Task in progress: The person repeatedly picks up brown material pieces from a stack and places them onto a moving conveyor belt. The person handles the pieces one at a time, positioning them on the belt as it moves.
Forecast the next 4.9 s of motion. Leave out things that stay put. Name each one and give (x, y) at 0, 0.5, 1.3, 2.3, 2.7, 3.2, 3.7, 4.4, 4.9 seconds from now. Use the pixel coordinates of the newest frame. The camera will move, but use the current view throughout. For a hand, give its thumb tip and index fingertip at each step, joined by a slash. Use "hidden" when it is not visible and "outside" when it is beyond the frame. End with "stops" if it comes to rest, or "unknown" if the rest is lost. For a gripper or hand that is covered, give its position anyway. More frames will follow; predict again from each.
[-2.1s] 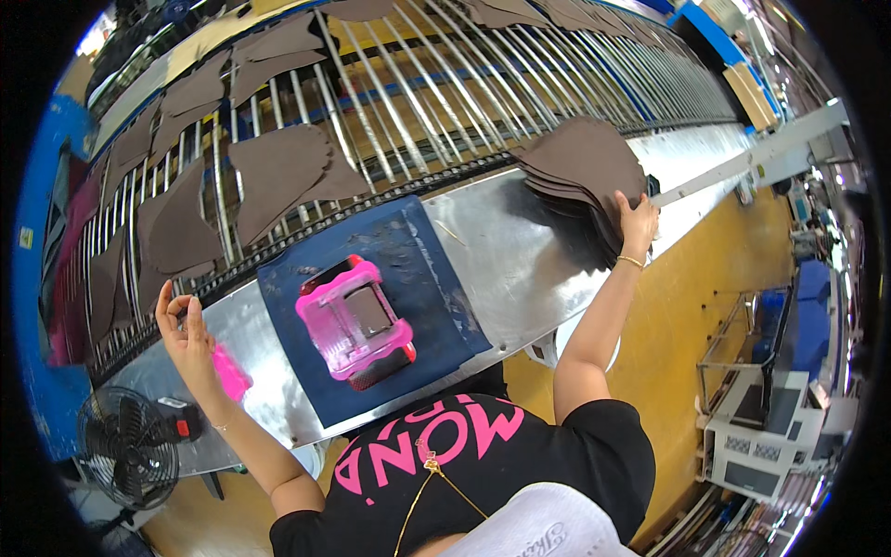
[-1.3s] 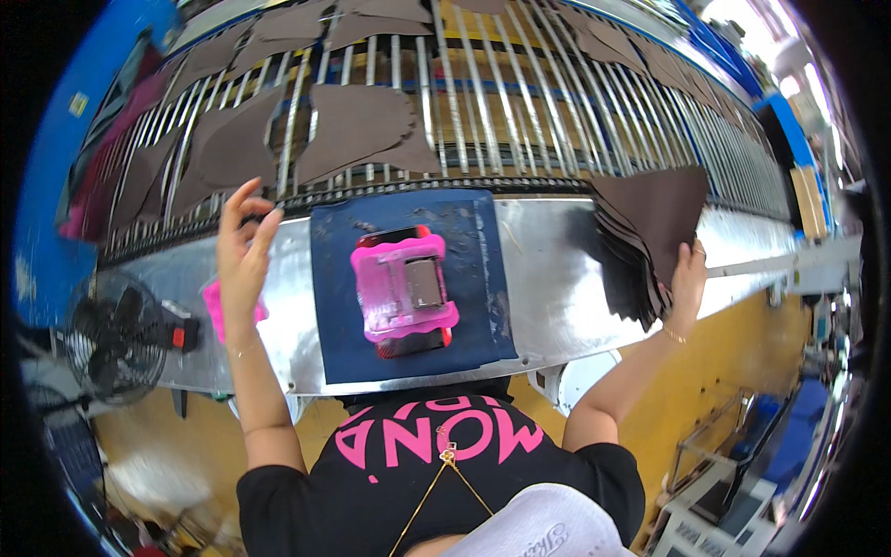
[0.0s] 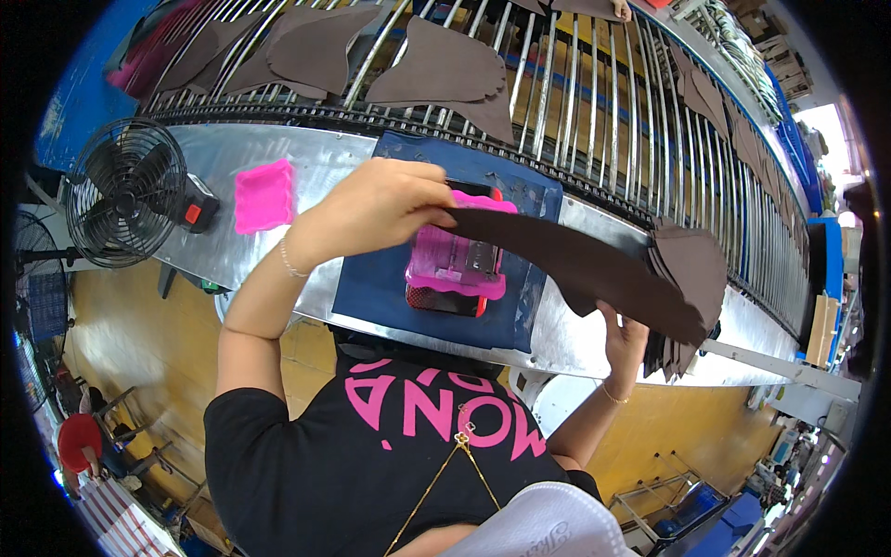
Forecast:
brown scalloped material piece: (592, 267) (686, 279) (465, 57) hidden hidden (457, 62) stops
brown scalloped material piece: (695, 267) (694, 271) (693, 274) (488, 78) (468, 138) (605, 292) (688, 256) (434, 18) (421, 38)
left hand: (441, 219)/(445, 209) (647, 241)/(652, 205) (427, 49)/(423, 50) (283, 97)/(290, 90) (303, 172)/(298, 182) (475, 239)/(478, 230) (655, 204)/(674, 168) (426, 57)/(402, 43) (409, 74)/(417, 84)
right hand: (602, 302)/(607, 291) (726, 357)/(727, 348) (688, 327)/(696, 344) (508, 226)/(521, 221) (532, 254)/(528, 248) (632, 326)/(638, 317) (737, 338)/(743, 330) (690, 323)/(700, 342) (684, 320)/(695, 339)

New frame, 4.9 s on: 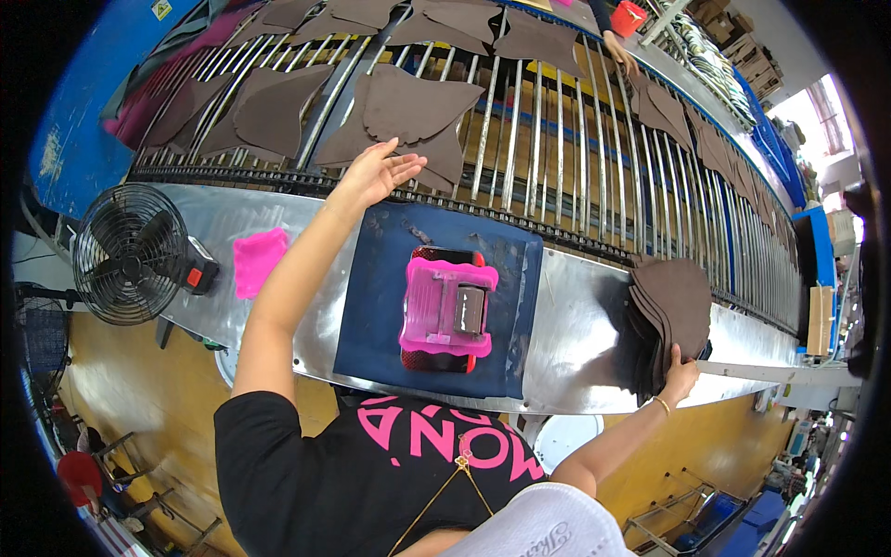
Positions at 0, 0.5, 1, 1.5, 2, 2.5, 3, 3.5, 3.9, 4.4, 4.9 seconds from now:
brown scalloped material piece: (678, 299) (714, 245) (471, 194) (463, 241) (622, 323) (580, 155) (530, 166) stops
brown scalloped material piece: hidden (660, 337) (660, 337) (660, 337) (660, 337) (660, 337) (660, 337) (679, 306) (690, 313) (680, 307) (557, 198)
left hand: (393, 139)/(401, 147) (423, 178)/(425, 159) (300, 196)/(308, 189) (322, 254)/(320, 255) (489, 308)/(485, 297) (403, 198)/(403, 154) (343, 212)/(336, 173) (389, 213)/(386, 169) (362, 215)/(358, 175) (377, 225)/(379, 185) (400, 206)/(399, 176)
right hand: (673, 347)/(686, 363) (721, 325)/(730, 316) (495, 297)/(500, 286) (531, 311)/(528, 301) (645, 354)/(648, 347) (631, 221)/(637, 210) (653, 228)/(667, 224) (679, 355)/(693, 367) (701, 360)/(710, 361) (675, 351)/(694, 354) (619, 279)/(633, 269)

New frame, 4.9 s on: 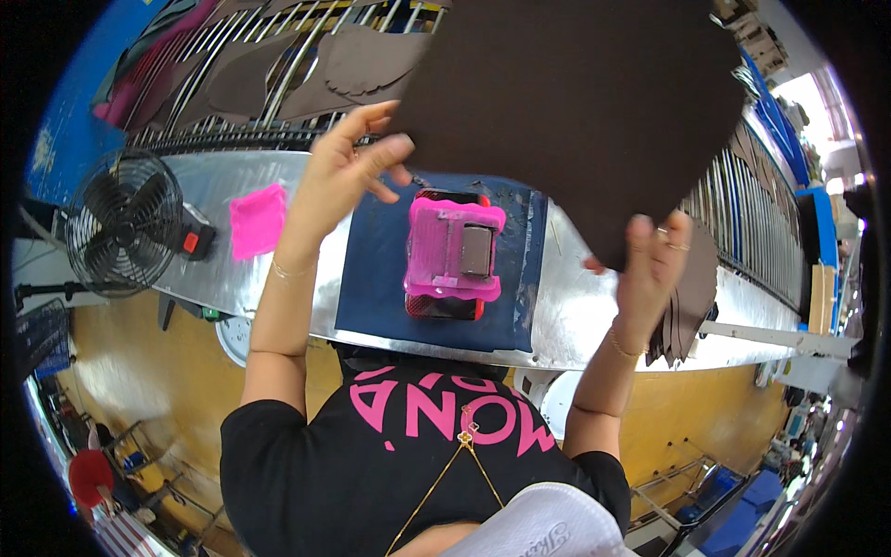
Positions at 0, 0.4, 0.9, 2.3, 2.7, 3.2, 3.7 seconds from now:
brown scalloped material piece: (578, 100) (420, 129) (546, 253) (500, 95) (500, 95) (500, 95) hidden
brown scalloped material piece: (696, 276) (696, 276) (696, 276) (696, 276) (689, 260) (696, 263) (567, 101)
left hand: (405, 141)/(402, 115) (246, 171)/(248, 154) (422, 222)/(423, 209) (288, 152)/(282, 142) (318, 137)/(322, 162) (327, 141)/(331, 159) (401, 127)/(394, 87)
right hand: (633, 219)/(646, 212) (477, 239)/(477, 223) (584, 287)/(579, 278) (541, 112)/(542, 119) (690, 308)/(699, 323) (700, 318)/(707, 314) (611, 220)/(620, 197)

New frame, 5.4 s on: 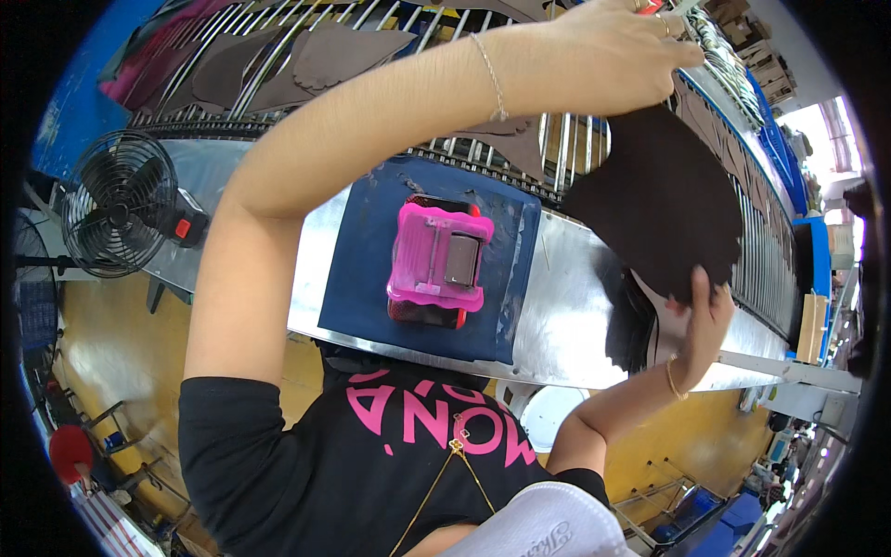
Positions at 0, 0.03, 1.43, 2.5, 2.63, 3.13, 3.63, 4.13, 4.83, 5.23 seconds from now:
brown scalloped material piece: (665, 202) (650, 190) (470, 76) (470, 76) (470, 76) (470, 76) (470, 76) (470, 76) hidden hidden
brown scalloped material piece: hidden hidden (666, 288) (433, 90) (415, 118) (535, 247) (654, 285) (526, 74) (469, 85) (465, 83)
brown scalloped material piece: hidden hidden hidden (674, 277) (674, 277) (674, 277) (674, 277) (674, 277) (699, 265) (602, 106)
left hand: (633, 103)/(647, 94) (633, 92)/(660, 81) (352, 140)/(354, 112) (248, 122)/(253, 113) (239, 144)/(241, 137) (400, 213)/(397, 203) (574, 266)/(596, 221) (481, 68)/(477, 56) (433, 72)/(413, 60) (426, 95)/(433, 81)
right hand: (693, 273)/(689, 276) (684, 252)/(680, 260) (666, 324)/(680, 340) (481, 226)/(485, 204) (471, 234)/(466, 220) (560, 300)/(563, 291) (684, 352)/(681, 350) (681, 325)/(693, 338) (702, 327)/(707, 327) (626, 241)/(648, 228)

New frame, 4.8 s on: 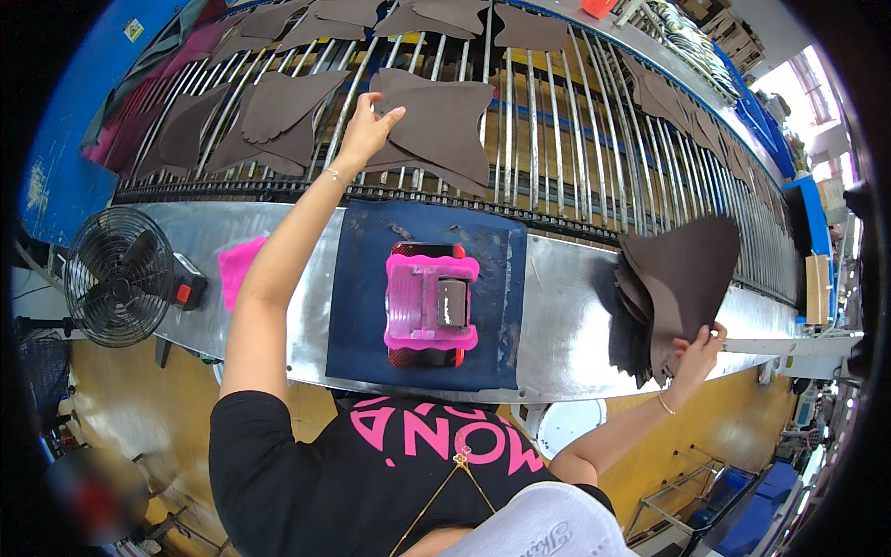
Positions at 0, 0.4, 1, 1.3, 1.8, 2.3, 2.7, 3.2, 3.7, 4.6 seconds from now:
brown scalloped material piece: (439, 121) (433, 121) (424, 120) stops
brown scalloped material piece: (689, 272) (564, 138) (428, 202) (524, 280) (639, 244) (559, 154) (540, 168) stops
brown scalloped material piece: hidden (669, 292) (669, 292) (669, 292) (669, 292) (669, 292) (669, 292) (671, 287) (562, 178) (524, 288)
left hand: (400, 114)/(380, 104) (387, 157)/(395, 136) (271, 251)/(272, 246) (379, 271)/(378, 265) (497, 266)/(495, 239) (318, 210)/(310, 175) (289, 198)/(286, 167) (344, 199)/(336, 163) (384, 197)/(379, 163) (375, 275)/(377, 269)
right hand: (704, 324)/(709, 322) (609, 267)/(631, 247) (497, 299)/(493, 294) (552, 318)/(553, 312) (683, 309)/(686, 294) (603, 188)/(606, 180) (667, 267)/(679, 266) (667, 325)/(688, 334) (614, 261)/(636, 253) (551, 326)/(553, 317)

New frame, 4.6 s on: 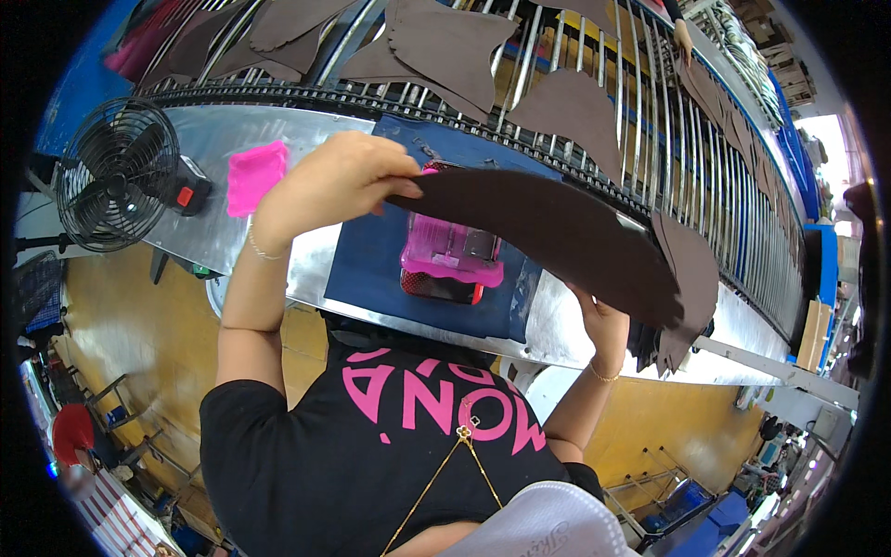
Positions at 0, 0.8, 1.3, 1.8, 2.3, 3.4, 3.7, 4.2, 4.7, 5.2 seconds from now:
brown scalloped material piece: (564, 234) (705, 179) (557, 80) (535, 82) stops
brown scalloped material piece: (693, 272) (693, 272) (693, 272) (693, 272) (695, 277) (451, 85) (498, 189) (647, 327) (684, 174) (570, 56)
left hand: (406, 188)/(409, 183) (516, 97)/(529, 58) (327, 86)/(302, 43) (345, 74)/(331, 39) (365, 93)/(353, 56) (244, 129)/(252, 121) (340, 182)/(340, 174) (525, 251)/(520, 240) (679, 73)/(691, 72) outside
right hand: (572, 286)/(577, 277) (715, 243)/(721, 245) (575, 106)/(584, 108) (682, 304)/(693, 320) (680, 313)/(694, 328) (485, 216)/(493, 207) (552, 248)/(554, 239) (639, 357)/(644, 350) (686, 239)/(686, 244) (545, 90)/(569, 87)

